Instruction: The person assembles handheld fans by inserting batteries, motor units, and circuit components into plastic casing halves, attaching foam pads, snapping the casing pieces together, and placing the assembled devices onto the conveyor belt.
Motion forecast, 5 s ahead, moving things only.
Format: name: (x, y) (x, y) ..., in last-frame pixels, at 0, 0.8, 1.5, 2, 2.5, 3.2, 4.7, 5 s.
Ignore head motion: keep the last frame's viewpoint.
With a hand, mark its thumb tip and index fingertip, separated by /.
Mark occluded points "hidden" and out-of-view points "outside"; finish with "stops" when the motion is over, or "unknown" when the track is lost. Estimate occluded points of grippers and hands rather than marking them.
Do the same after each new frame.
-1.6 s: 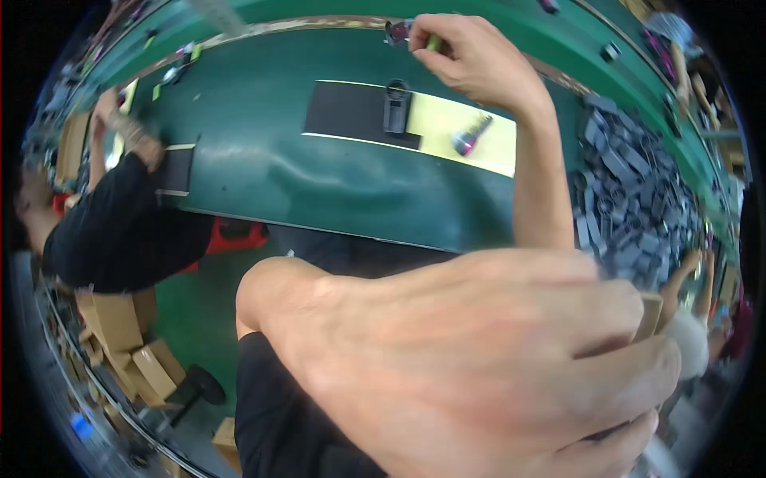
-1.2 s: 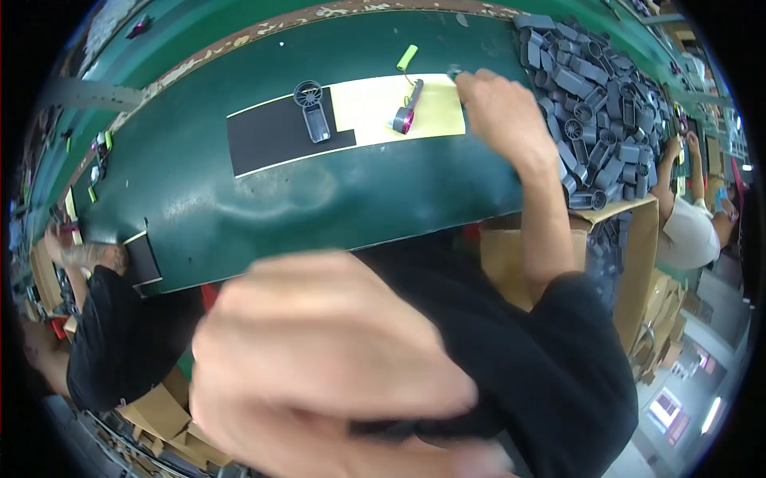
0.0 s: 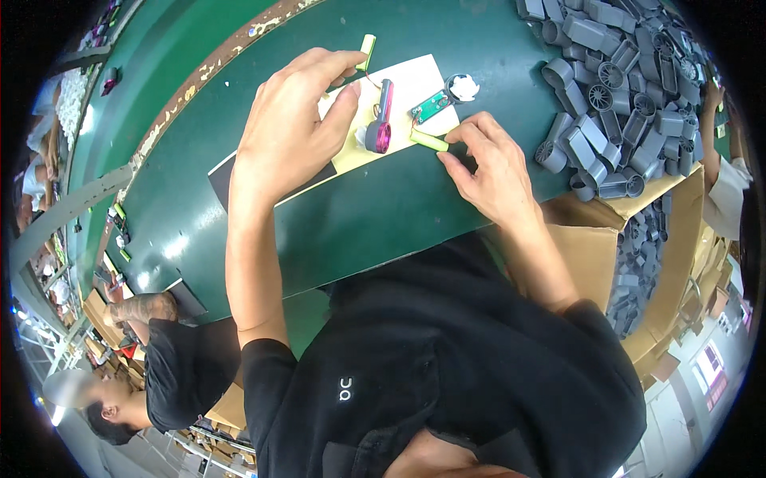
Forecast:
grey plastic fan casing half: hidden outside (286, 140) (249, 199) (279, 172) (281, 174) (270, 166) (267, 164)
pink fan cover with motor, circuit board and wired green battery: (443, 100) (452, 102) (477, 106) (480, 110) (352, 193) (326, 192) (286, 184) (284, 182)
left hand: (349, 83)/(361, 55) outside (273, 124)/(259, 105) (242, 186)/(236, 143) (307, 192)/(249, 116) (311, 188)/(270, 133) (299, 198)/(221, 137) (299, 196)/(214, 140)
right hand: (447, 156)/(455, 139) (435, 155)/(421, 127) (460, 135)/(458, 121) (451, 152)/(439, 137) (370, 182)/(364, 158) (325, 174)/(324, 172) (299, 180)/(306, 174) (296, 175)/(302, 169)

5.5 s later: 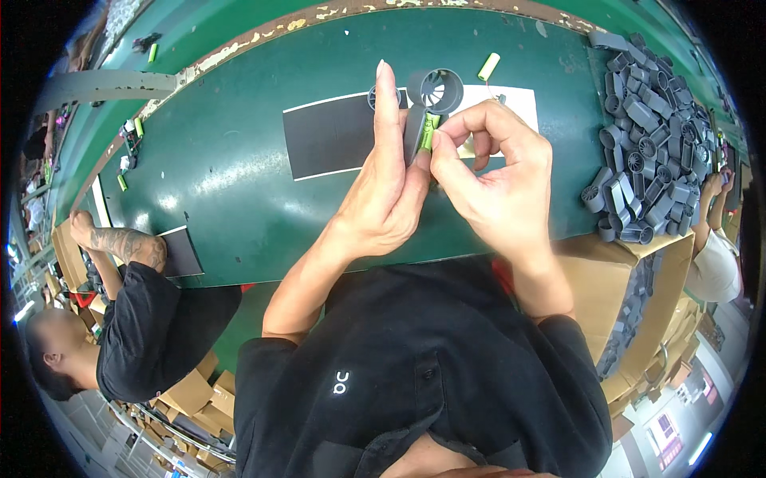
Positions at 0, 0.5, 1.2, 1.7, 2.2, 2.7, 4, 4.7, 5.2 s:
grey plastic fan casing half: (426, 114) (412, 111) (407, 111) (372, 144) (348, 148) (359, 142) (384, 148) (384, 137) (385, 121)
pink fan cover with motor, circuit board and wired green battery: (430, 136) (412, 126) (394, 177) (383, 208) (366, 208) (380, 207) (405, 210) (411, 204) (410, 200)
small black foam pad: (424, 150) (424, 150) (424, 150) (424, 150) (424, 150) (418, 151) (381, 182) (375, 175) (378, 170)
left hand: (424, 159)/(376, 69) (405, 138)/(389, 70) (407, 148)/(389, 77) (370, 171)/(367, 104) (346, 179)/(335, 113) (360, 173)/(337, 111) (380, 187)/(354, 108) (383, 177)/(356, 106) (386, 174)/(358, 104)
right hand: (441, 139)/(450, 136) (423, 157)/(421, 141) (430, 185)/(419, 148) (526, 192)/(524, 177) (440, 156)/(442, 133) (440, 156)/(437, 140) (404, 171)/(414, 169) (403, 160)/(408, 159) (392, 152)/(400, 148)

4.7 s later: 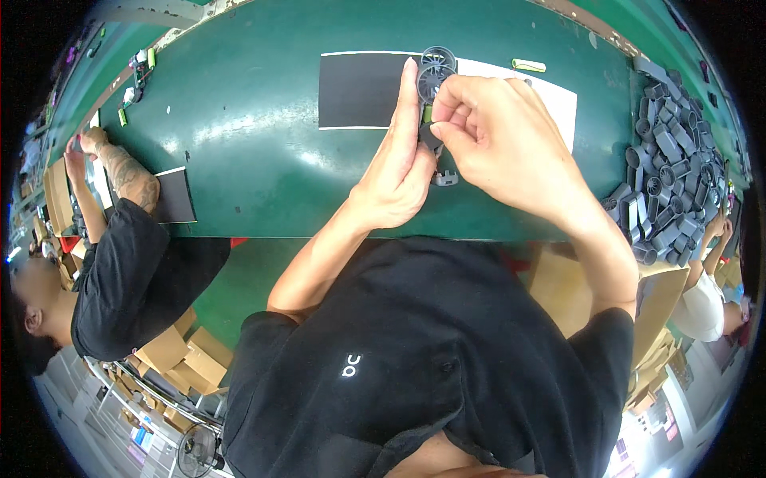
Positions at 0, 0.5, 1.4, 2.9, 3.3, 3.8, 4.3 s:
grey plastic fan casing half: (430, 102) (434, 86) (433, 88) (435, 89) (448, 78) (425, 86) (446, 100)
pink fan cover with motor, circuit board and wired green battery: (445, 176) (444, 172) hidden (437, 166) (460, 178) (473, 155) (490, 130)
small black foam pad: (429, 135) (431, 131) hidden hidden (444, 99) (439, 109) hidden
left hand: (419, 143)/(408, 63) (422, 141)/(409, 62) (441, 127)/(414, 60) (430, 120)/(409, 51) (410, 126)/(414, 28) (425, 144)/(382, 40) (443, 160)/(420, 43)
right hand: (452, 128)/(456, 128) (440, 118)/(449, 115) (437, 108)/(445, 110) (433, 103)/(438, 61) (479, 168)/(448, 141) (487, 166)/(503, 112) (482, 122)/(510, 89)

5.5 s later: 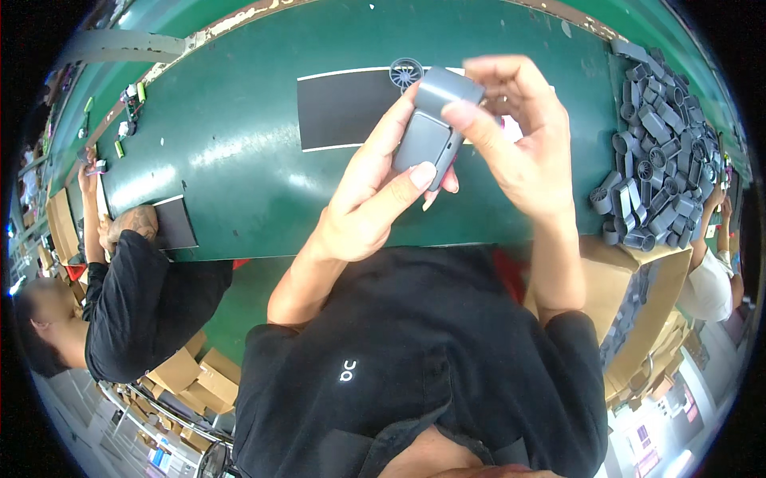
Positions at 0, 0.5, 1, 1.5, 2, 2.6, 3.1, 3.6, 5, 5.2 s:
grey plastic fan casing half: (433, 125) (462, 139) (464, 140) (454, 138) (437, 138) (337, 113) (351, 133) (347, 126) (346, 105) (341, 106)
pink fan cover with motor, circuit board and wired green battery: (450, 146) (471, 164) (473, 165) (460, 160) (431, 143) (334, 118) (347, 138) (346, 131) (349, 112) (343, 113)
left hand: (429, 170)/(421, 84) (460, 195)/(448, 114) (462, 188)/(442, 111) (459, 173)/(444, 115) (426, 161)/(461, 130) (348, 137)/(362, 92) (361, 157)/(369, 114) (360, 151)/(364, 113) (353, 129)/(357, 98) (345, 130)/(349, 97)
right hand: (446, 98)/(463, 69) (506, 60)/(473, 91) (519, 49)/(470, 93) (486, 42)/(468, 90) (515, 31)/(409, 74) (692, 143)/(673, 92) (558, 121)/(569, 109) (519, 124)/(531, 110) (504, 119)/(507, 100) (500, 118)/(503, 101)

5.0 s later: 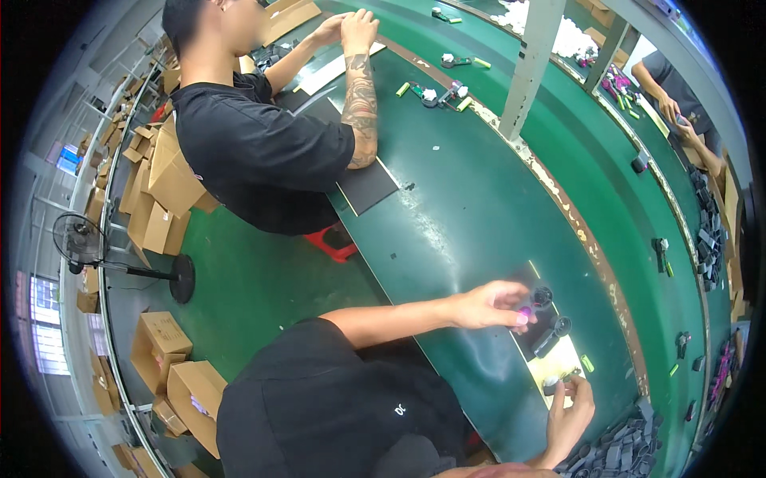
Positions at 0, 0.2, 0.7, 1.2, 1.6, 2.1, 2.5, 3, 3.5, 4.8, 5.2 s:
grey plastic fan casing half: (534, 306) (532, 303) (529, 294) (528, 271) (526, 275) (523, 277) (489, 252) (477, 243) (496, 324) (534, 251) (539, 256)
pink fan cover with motor, circuit board and wired green battery: (530, 310) (529, 307) (525, 297) (526, 272) (525, 277) (521, 280) (488, 252) (473, 245) (481, 323) (527, 260) (537, 254)
left hand: (525, 320)/(538, 308) (523, 316)/(536, 302) (521, 310)/(537, 292) (524, 285)/(536, 272) (525, 291)/(535, 277) (521, 295)/(531, 277) (489, 257)/(497, 248) (474, 260)/(485, 231) (474, 327)/(505, 307) (528, 256)/(531, 247) (532, 267)/(535, 249)
right hand: (562, 387)/(572, 380) (561, 385)/(571, 379) (559, 384)/(569, 378) (557, 383)/(569, 378) (554, 387)/(568, 381) (548, 391)/(563, 386) (475, 382)/(489, 378) (464, 328)/(493, 310) (491, 349)/(513, 339) (568, 314)/(568, 318) (446, 344)/(466, 356)

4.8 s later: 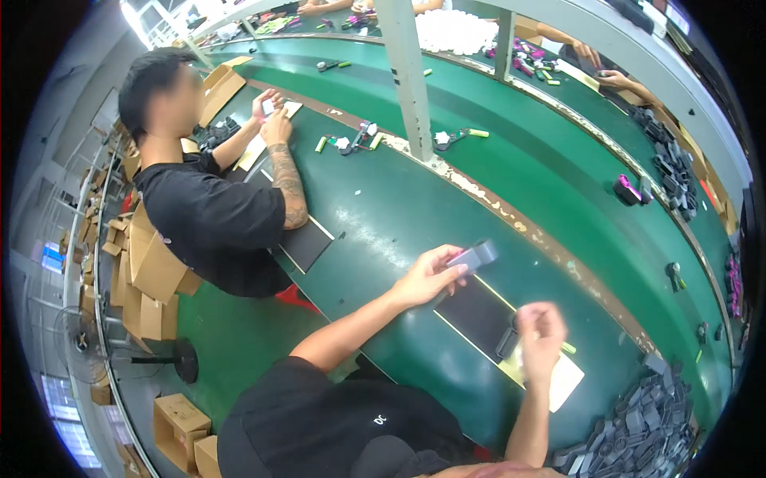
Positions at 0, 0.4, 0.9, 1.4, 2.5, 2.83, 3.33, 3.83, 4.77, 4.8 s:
grey plastic fan casing half: (472, 259) (478, 263) (485, 234) (478, 236) (452, 221) (458, 224) (485, 249) (480, 321) (678, 54) (678, 53)
pink fan cover with motor, circuit board and wired green battery: (468, 270) (476, 262) (483, 234) (475, 236) (448, 219) (451, 213) (477, 245) (476, 316) (673, 48) (672, 46)
left hand: (465, 267)/(470, 257) (473, 275)/(472, 258) (476, 250)/(473, 233) (470, 249)/(472, 224) (453, 234)/(449, 212) (454, 227)/(449, 188) (472, 257)/(471, 233) (462, 323)/(477, 300) (460, 271)/(456, 228) (460, 271)/(456, 228)
right hand: (521, 309)/(523, 314) (410, 369)/(432, 376) (414, 375)/(441, 380) (413, 374)/(435, 381) (410, 358)/(437, 363) (412, 353)/(435, 359) (402, 359)/(421, 356) (478, 361)/(512, 313) unknown

